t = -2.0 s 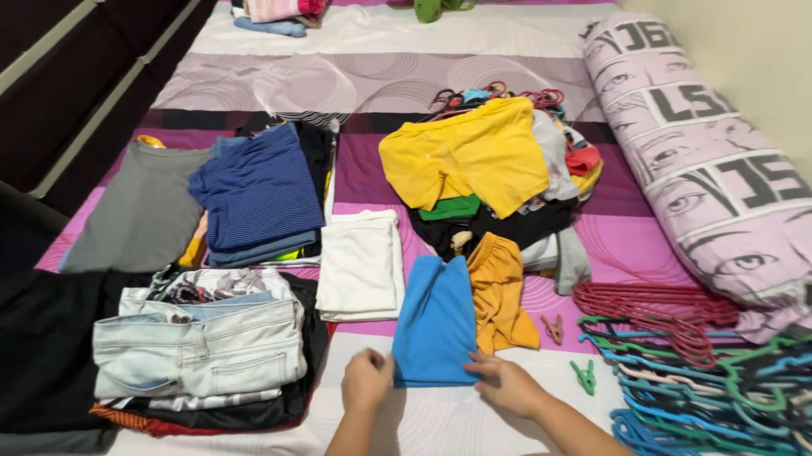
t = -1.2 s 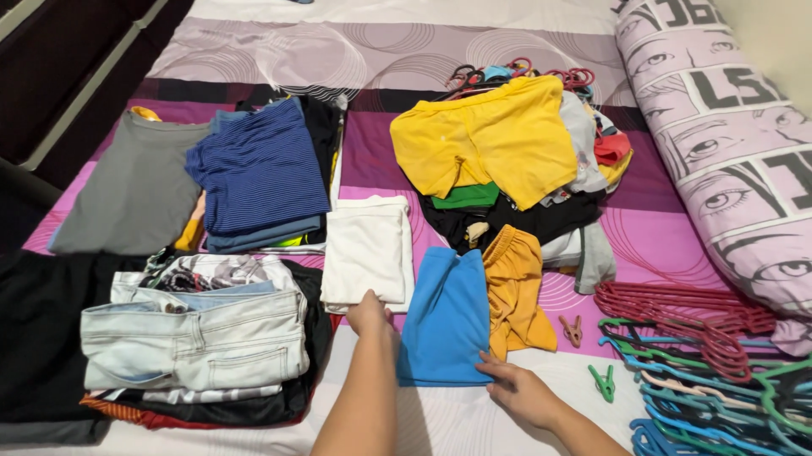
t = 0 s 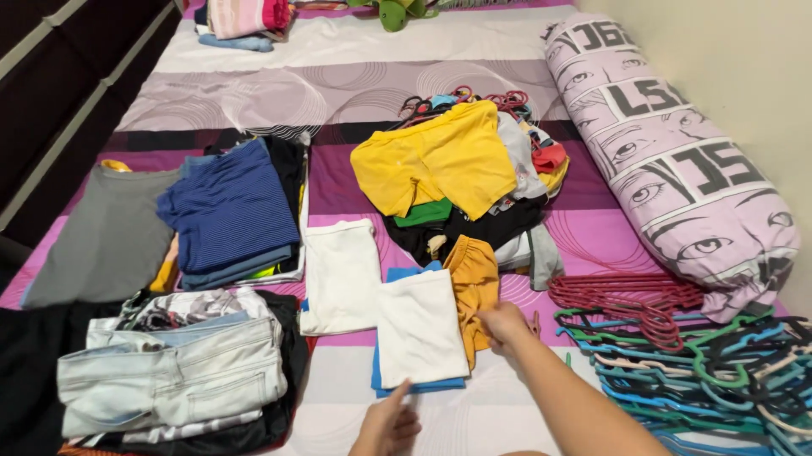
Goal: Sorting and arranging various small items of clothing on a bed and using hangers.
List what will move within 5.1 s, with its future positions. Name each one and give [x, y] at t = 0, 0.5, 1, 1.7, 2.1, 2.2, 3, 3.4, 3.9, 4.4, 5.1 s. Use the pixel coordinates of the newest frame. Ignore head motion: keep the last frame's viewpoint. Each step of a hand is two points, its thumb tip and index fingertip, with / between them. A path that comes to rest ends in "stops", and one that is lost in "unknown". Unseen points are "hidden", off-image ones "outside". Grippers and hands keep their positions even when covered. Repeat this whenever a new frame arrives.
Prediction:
blue folded garment: [412, 384] [412, 381] [360, 347] [285, 448] stops
white folded garment: [420, 328] [406, 327] [353, 301] [285, 410] stops
orange shorts: [473, 291] [474, 306] [548, 263] [393, 265] [382, 288] [376, 293] [327, 321] [323, 311] [313, 310] [285, 246] [311, 308]
left hand: [411, 381]/[412, 409] [395, 353]/[395, 351] [344, 312]/[351, 291] [317, 277]/[368, 287] [316, 282]/[339, 273] [319, 279]/[344, 277] [262, 277]/[279, 255] [300, 295]/[288, 253] [262, 271]/[301, 260] [142, 300]/[194, 243] [284, 320]/[272, 295]
right hand: [475, 312]/[480, 312] [490, 318]/[494, 322] [569, 205]/[554, 196] [451, 188]/[412, 181] [439, 215]/[411, 195] [420, 218]/[398, 198] [340, 281]/[341, 269] [358, 271]/[334, 284] [350, 292]/[325, 264] [412, 225]/[378, 198] [380, 252]/[384, 245]

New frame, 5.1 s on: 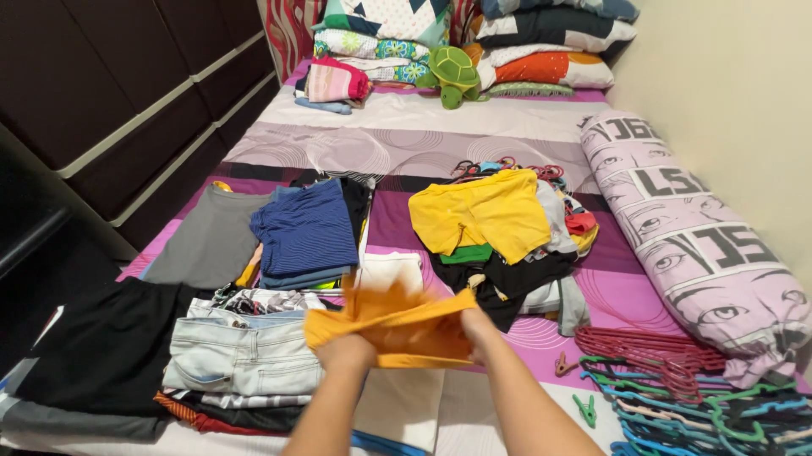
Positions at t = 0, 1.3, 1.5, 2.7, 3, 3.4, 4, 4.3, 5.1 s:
orange shorts: [393, 327] [471, 268] [477, 269] [460, 304] [458, 287] [495, 319] [496, 376] [494, 395] [494, 404]
left hand: [368, 334]/[358, 310] [418, 222]/[425, 203] [400, 227]/[397, 219] [480, 257]/[480, 243] [478, 248]/[473, 244] [463, 282]/[462, 278] [452, 408]/[460, 398] [458, 402]/[452, 400] [447, 393]/[438, 371]
right hand: [461, 286]/[462, 281] [516, 256]/[510, 250] [511, 268]/[511, 265] [480, 225]/[475, 208] [490, 245]/[498, 233] [529, 279]/[523, 266] [543, 431]/[537, 422] [528, 414]/[531, 410] [568, 374]/[562, 358]

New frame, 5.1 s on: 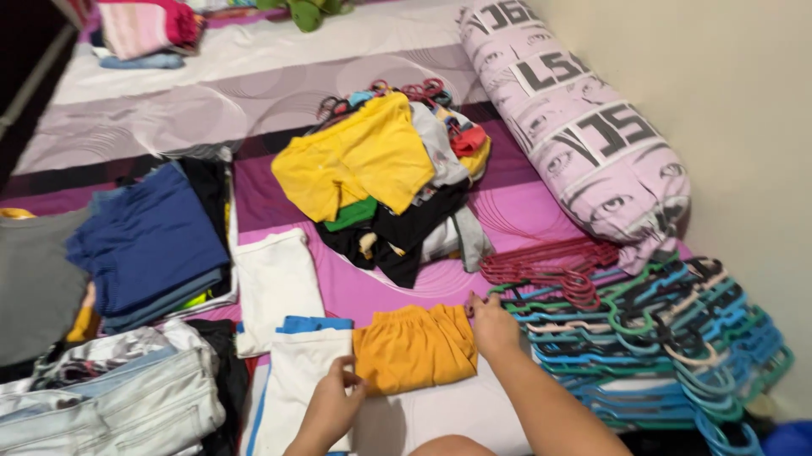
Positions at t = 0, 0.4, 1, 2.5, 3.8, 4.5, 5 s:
yellow shorts: [353, 155] [353, 155] [350, 193] [321, 384] [271, 416] [284, 391] [283, 393]
black hanger: hidden hidden hidden [305, 358] [542, 218] [580, 257] [611, 247]
left hand: [363, 383]/[350, 361] [366, 368]/[362, 350] [284, 313]/[304, 303] [226, 363]/[217, 362] [146, 347]/[164, 346] [184, 347]/[184, 334] [180, 352]/[176, 341]
right hand: [482, 312]/[475, 296] [427, 203]/[427, 193] [358, 182]/[342, 178] [322, 332]/[318, 321] [593, 205]/[580, 203] [583, 271]/[587, 271] [634, 256]/[636, 252]

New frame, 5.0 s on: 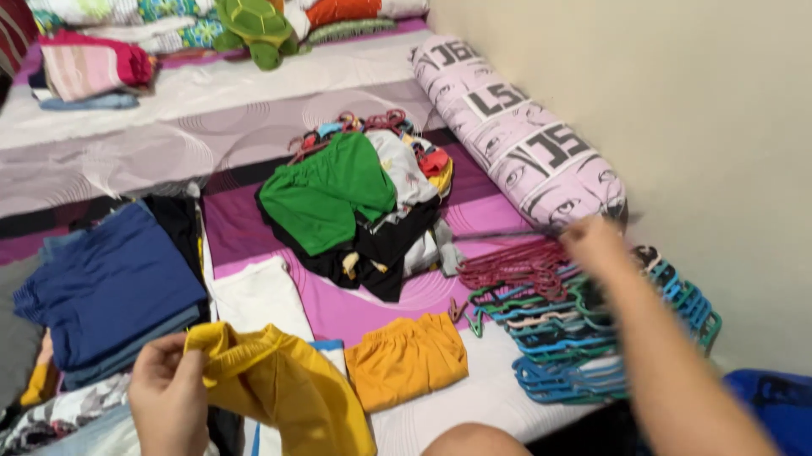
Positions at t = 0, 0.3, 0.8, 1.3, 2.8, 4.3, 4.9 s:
yellow shorts: [285, 384] [302, 388] [401, 361] [412, 352] [267, 352] [270, 321] [243, 391]
black hanger: [548, 233] [612, 262] [616, 267] [576, 259] hidden hidden hidden
left hand: [195, 349]/[190, 340] [229, 341]/[226, 329] [405, 293]/[407, 286] [398, 296]/[399, 287] [166, 390]/[175, 328] [184, 359]/[195, 348] [161, 329]/[129, 334]
right hand: [565, 238]/[567, 235] [644, 260]/[641, 254] [630, 283]/[625, 278] [584, 269]/[584, 266] [325, 329]/[333, 313] [351, 312]/[351, 290] [304, 277]/[330, 246]

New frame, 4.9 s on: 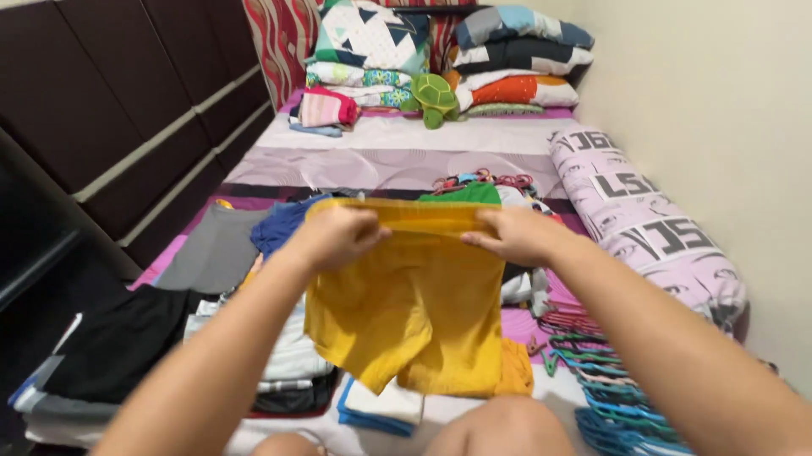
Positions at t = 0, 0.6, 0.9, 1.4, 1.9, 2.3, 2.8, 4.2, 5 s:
yellow shorts: [406, 298] [445, 259] [449, 257] [431, 288] [436, 301] [473, 300] [520, 437] outside [492, 371]
left hand: [385, 236]/[364, 236] [368, 243]/[348, 237] [350, 204]/[338, 203] [399, 236]/[415, 236] [426, 258]/[431, 247] [423, 268]/[417, 261] [450, 454]/[457, 433] [463, 454]/[446, 446] [457, 399]/[460, 380]
right hand: [465, 240]/[483, 231] [538, 228]/[556, 224] [555, 199]/[548, 204] [468, 242]/[451, 231] [471, 286]/[473, 268] [514, 274]/[499, 239] outside [548, 442]/[573, 446] [517, 381]/[521, 357]

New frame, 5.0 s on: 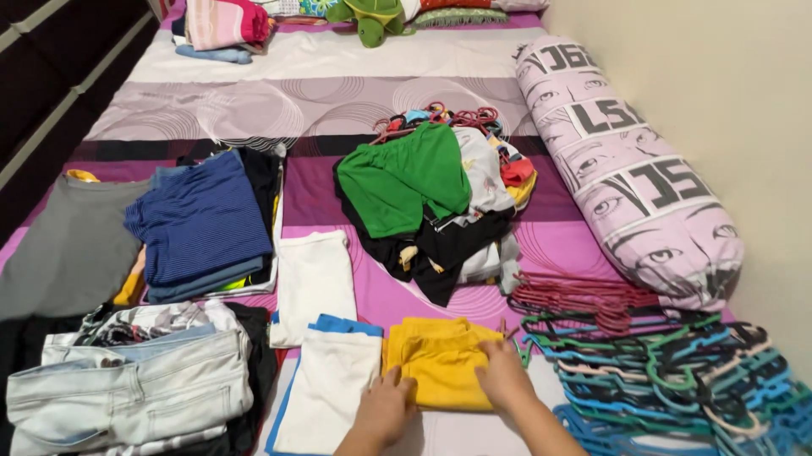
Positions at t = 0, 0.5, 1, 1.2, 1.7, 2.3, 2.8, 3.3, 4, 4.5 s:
green shorts: [403, 177] [403, 177] [363, 237] [311, 310] [240, 331] [239, 323] [153, 375] [27, 426] [290, 419] [274, 448]
black shorts with gray trim on a hanger: [450, 238] [450, 238] [450, 238] [450, 238] [450, 238] [347, 186] [176, 356] [318, 399] outside outside
left hand: [408, 400]/[411, 375] [387, 375]/[383, 355] [315, 318]/[324, 312] [277, 298]/[341, 301] [242, 322]/[241, 305] [238, 314]/[241, 297] [162, 336]/[169, 313] [63, 387]/[54, 362] [297, 357]/[262, 313] [260, 393]/[237, 382]
right hand: [476, 365]/[480, 336] [446, 211]/[454, 202] [396, 210]/[389, 210] [345, 273]/[333, 272] [448, 215]/[488, 210] [413, 122]/[414, 124] [322, 135]/[315, 138] [384, 416]/[408, 410] [338, 314]/[321, 331] [354, 305]/[356, 301]

